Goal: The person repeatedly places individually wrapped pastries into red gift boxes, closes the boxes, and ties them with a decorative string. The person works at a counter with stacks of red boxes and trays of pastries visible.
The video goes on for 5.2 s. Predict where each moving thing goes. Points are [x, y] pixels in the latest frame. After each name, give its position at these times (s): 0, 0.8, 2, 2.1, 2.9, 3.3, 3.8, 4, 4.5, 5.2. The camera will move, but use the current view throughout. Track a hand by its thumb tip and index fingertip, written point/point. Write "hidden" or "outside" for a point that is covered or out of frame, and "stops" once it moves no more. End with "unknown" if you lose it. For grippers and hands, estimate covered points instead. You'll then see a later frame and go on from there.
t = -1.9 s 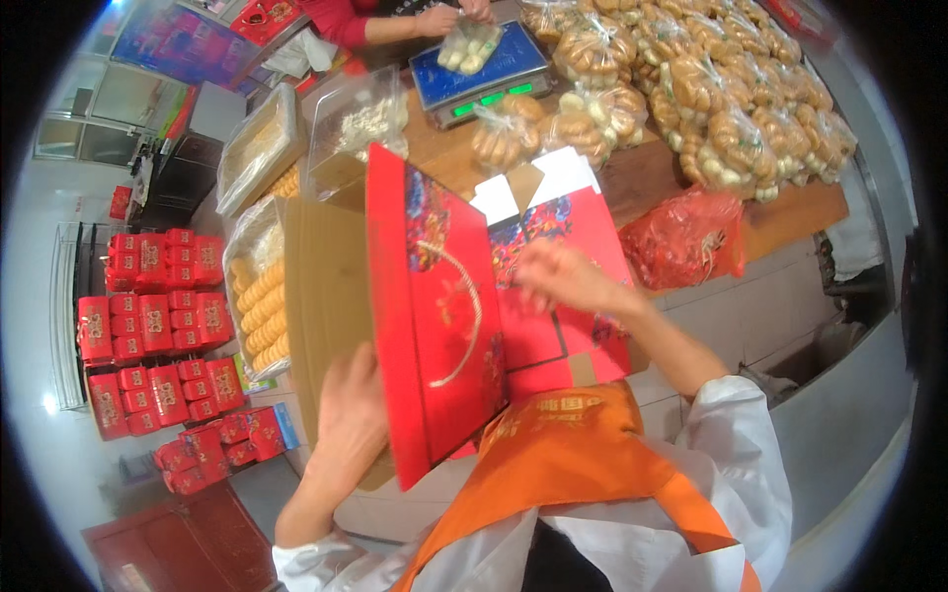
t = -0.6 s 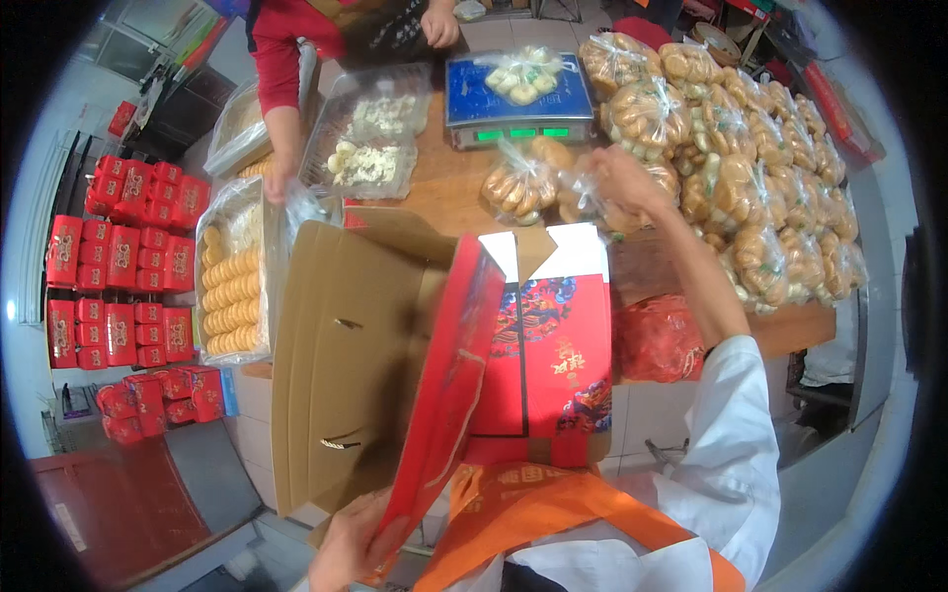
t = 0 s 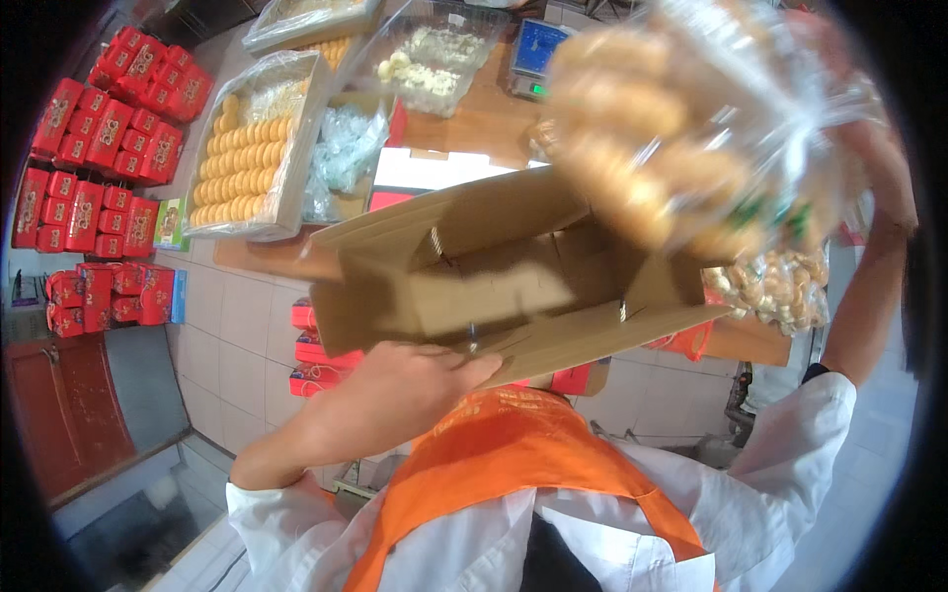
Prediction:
red gift box: [511, 281] [540, 271] [519, 271] [522, 268] [491, 277] [489, 273] [517, 235] [508, 255] [510, 257] [517, 263]
bag of golden-brown pastries: [689, 136] [554, 263] stops
bag of small white pastries: [661, 171] [661, 171] [638, 175] [651, 167] [472, 283] [454, 272] stops
left hand: [454, 396]/[487, 361] [444, 405]/[467, 366] [420, 420]/[430, 374] [435, 408]/[440, 372] [459, 431]/[464, 416] [388, 414]/[316, 381] [381, 326]/[334, 251] [391, 355]/[372, 269] [377, 336]/[392, 284] [504, 294]/[489, 249]
right hand: [800, 133]/[783, 86] [726, 88]/[709, 74] [628, 181]/[626, 171] [672, 159]/[673, 154] [508, 244]/[522, 244] [756, 136]/[747, 92] [676, 268]/[661, 198] [682, 276]/[625, 228] [677, 264]/[641, 228] [653, 232]/[653, 174]

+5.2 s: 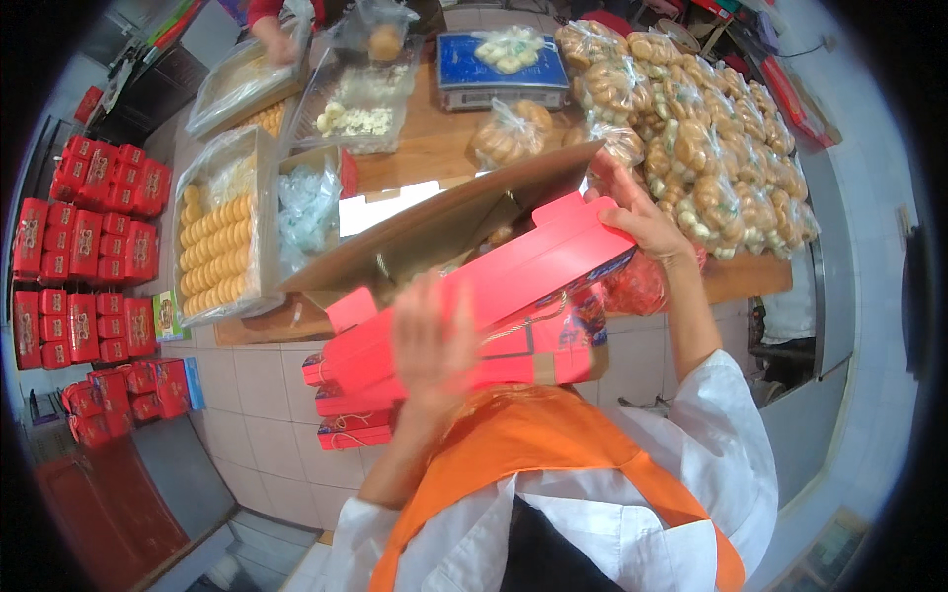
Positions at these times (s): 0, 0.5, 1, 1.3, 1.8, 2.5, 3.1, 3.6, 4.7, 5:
red gift box: [474, 281] [479, 281] [470, 284] [424, 300] [410, 329] [407, 324] [447, 300] [453, 298] [471, 301] [480, 292]
left hand: [474, 311]/[447, 275] [582, 287]/[533, 265] [586, 280]/[529, 255] [505, 278]/[471, 232] [356, 334]/[331, 283] [380, 370]/[335, 299] [424, 263]/[390, 260] [436, 314]/[395, 253] [441, 364]/[414, 276] [391, 290]/[366, 259]
right hand: [606, 213]/[595, 154] [614, 221]/[594, 162] [595, 214]/[592, 164] [598, 212]/[600, 175] [461, 354]/[445, 288] [445, 352]/[449, 289] [552, 194]/[546, 169] [553, 225]/[528, 176] [503, 217]/[481, 185] [684, 237]/[657, 241]

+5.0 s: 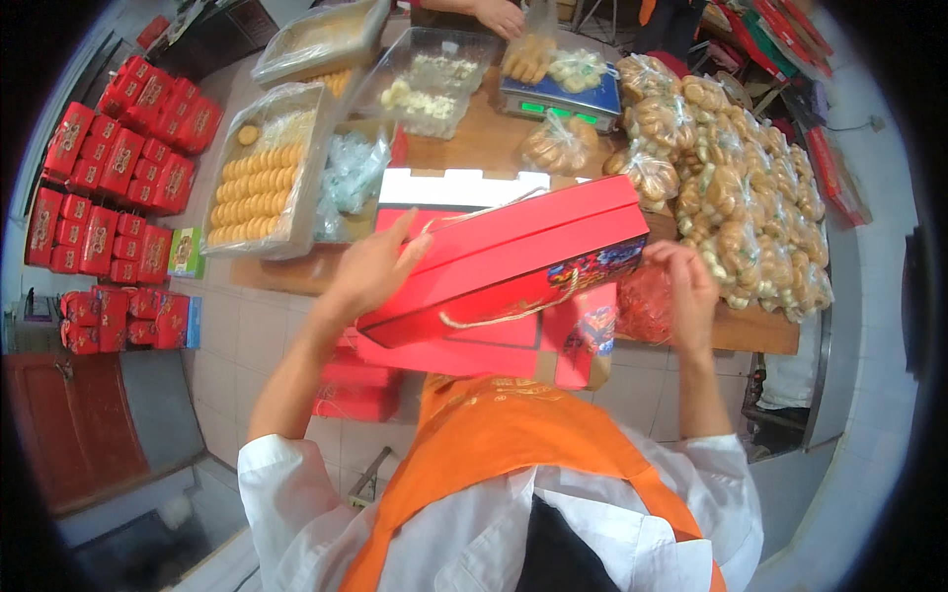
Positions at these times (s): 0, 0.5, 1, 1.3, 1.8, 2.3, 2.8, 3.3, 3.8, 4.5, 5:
red gift box: [504, 259] [493, 259] [481, 262] [459, 286] [259, 456] [228, 449] [285, 398] [300, 379] stops
red gift box: [496, 343] [496, 343] [496, 343] [496, 343] [496, 343] [496, 343] [496, 343] [496, 343] [500, 274] [476, 258] [490, 237]
left hand: [419, 248]/[401, 218] [487, 287]/[460, 215] [401, 207]/[392, 200] [540, 250]/[527, 175] [292, 364]/[266, 350] [221, 425]/[227, 423] [274, 408]/[276, 413] [274, 398]/[274, 396] [342, 334]/[334, 324] [330, 275]/[339, 282] [329, 286]/[331, 269]
right hand: [696, 246]/[671, 247] [665, 121]/[643, 104] [619, 275]/[590, 270] [563, 266]/[518, 266] [261, 473]/[213, 314] [241, 367]/[245, 348] [490, 298]/[491, 300] [537, 340]/[537, 340] [598, 289]/[611, 274] [625, 252]/[633, 252] [718, 182]/[769, 180]

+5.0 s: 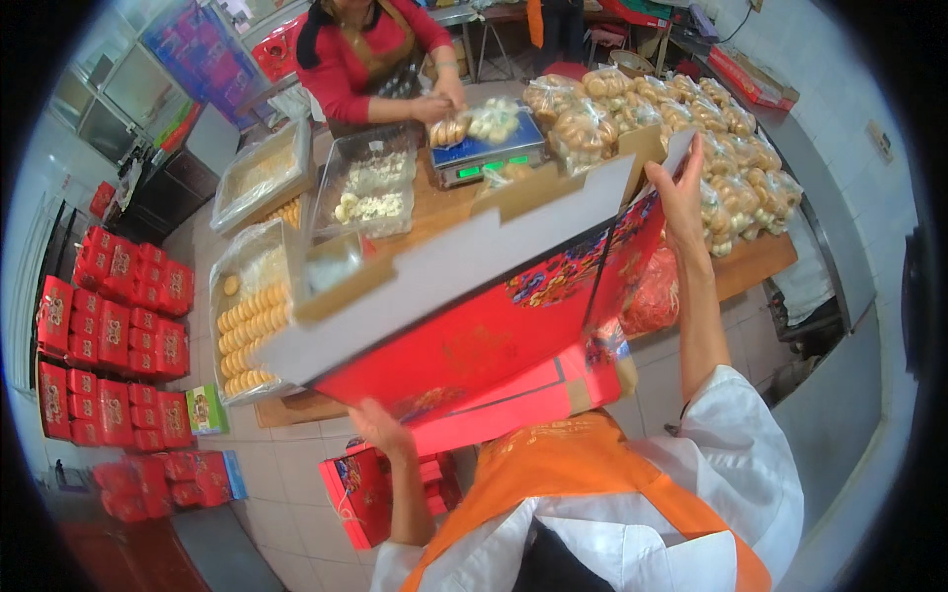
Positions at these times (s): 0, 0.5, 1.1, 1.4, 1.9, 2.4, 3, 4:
red gift box: [481, 303] [401, 312] [416, 317] [406, 341] [399, 348] [416, 340] [435, 347] [466, 321]
left hand: [358, 397]/[353, 382] [377, 383]/[318, 375] [457, 308]/[443, 328] [258, 336]/[255, 313] [355, 349]/[293, 302] [375, 363]/[359, 325] [330, 360]/[320, 338] [428, 453]/[437, 451]
right hand: [648, 163]/[691, 133] [622, 244]/[590, 148] [562, 281]/[547, 267] [560, 280]/[559, 275] [559, 275]/[545, 257] [547, 274]/[528, 237] [578, 223]/[565, 180] [550, 300]/[545, 294]

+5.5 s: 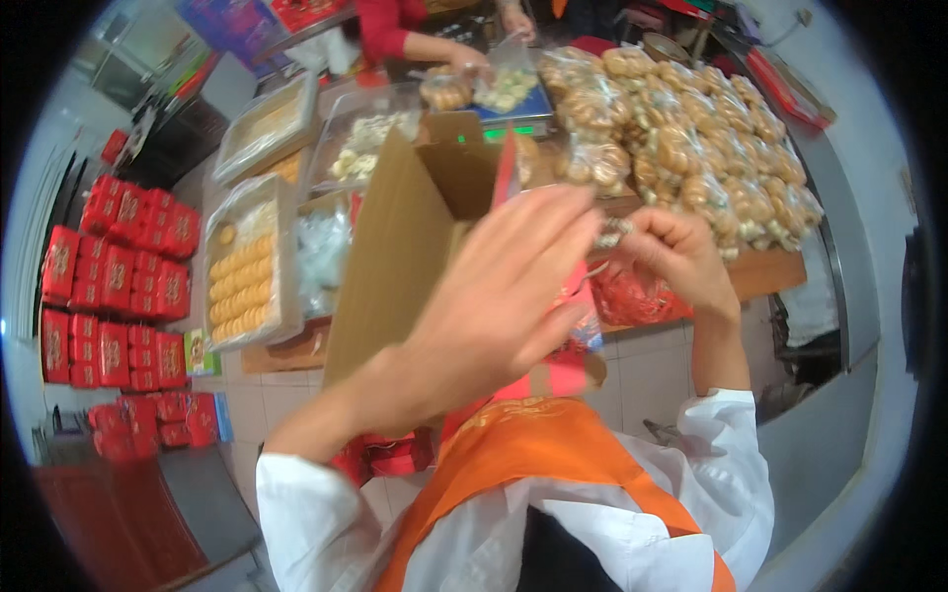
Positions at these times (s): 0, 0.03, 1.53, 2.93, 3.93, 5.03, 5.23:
red gift box: [430, 252] [430, 252] [459, 287] [452, 285] [423, 282] [432, 284] [429, 287]
gold twisted handle cord: [610, 232] [591, 252] hidden [494, 227] [501, 275] [520, 261] [511, 266]
gold twisted handle cord: [610, 232] [591, 252] [448, 224] hidden hidden [406, 306] [411, 338]
left hand: [552, 296]/[576, 228] [561, 292]/[580, 227] [472, 221]/[475, 219] [490, 222]/[503, 223] [448, 217]/[467, 219] [439, 316]/[442, 309] [448, 341]/[451, 331]
right hand: [628, 229]/[620, 241] [616, 241]/[607, 251] [547, 215]/[537, 203] [501, 230]/[506, 231] [554, 342]/[557, 340] [515, 326]/[501, 321] [491, 334]/[483, 334]

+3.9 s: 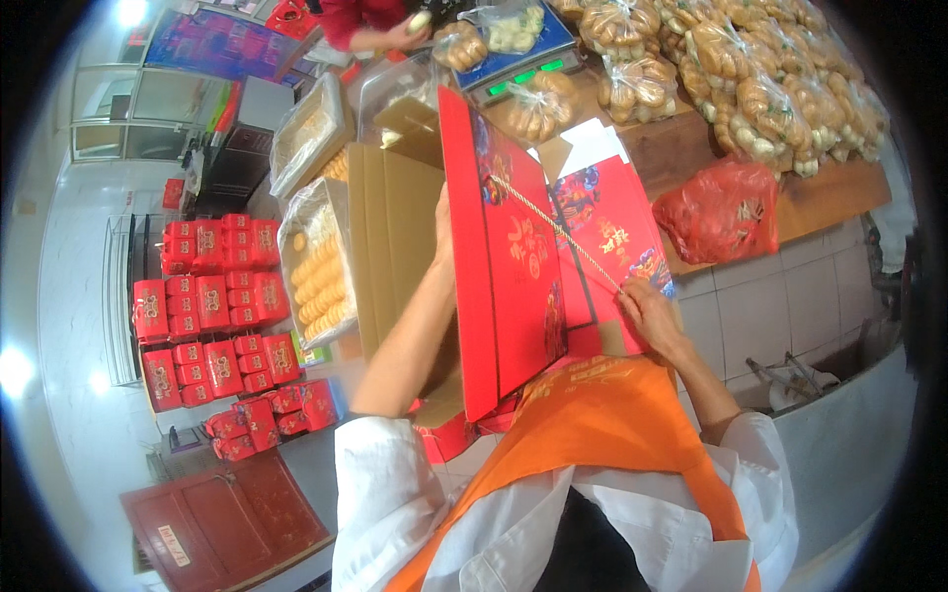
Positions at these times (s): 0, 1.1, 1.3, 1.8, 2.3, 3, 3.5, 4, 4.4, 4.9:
red gift box: [459, 259] [464, 262] [462, 266] [462, 269] [463, 264] [449, 274] [456, 270] [418, 282] [450, 262] [459, 265]
gold twisted handle cord: [555, 229] [548, 222] [541, 229] [534, 234] [544, 234] [526, 236] [528, 216] [522, 232] [517, 245] hidden
gold twisted handle cord: hidden [440, 290] [449, 320] hidden hidden hidden hidden [444, 265] [750, 177] [685, 170]
left hand: [473, 187]/[493, 183] [473, 295]/[481, 285] [486, 318]/[493, 305] [491, 325]/[496, 321] [488, 329]/[494, 323] [504, 335]/[506, 315] [482, 333]/[490, 317] [470, 247]/[475, 175] [462, 205]/[459, 143] [370, 299]/[399, 297]
right hand: [623, 295]/[627, 292] [552, 295]/[539, 289] [529, 306]/[524, 305] [519, 309]/[516, 312] [520, 310]/[524, 313] [516, 308]/[528, 314] [516, 308]/[529, 295] [490, 292]/[468, 266] [774, 164]/[756, 142] [711, 160]/[690, 154]

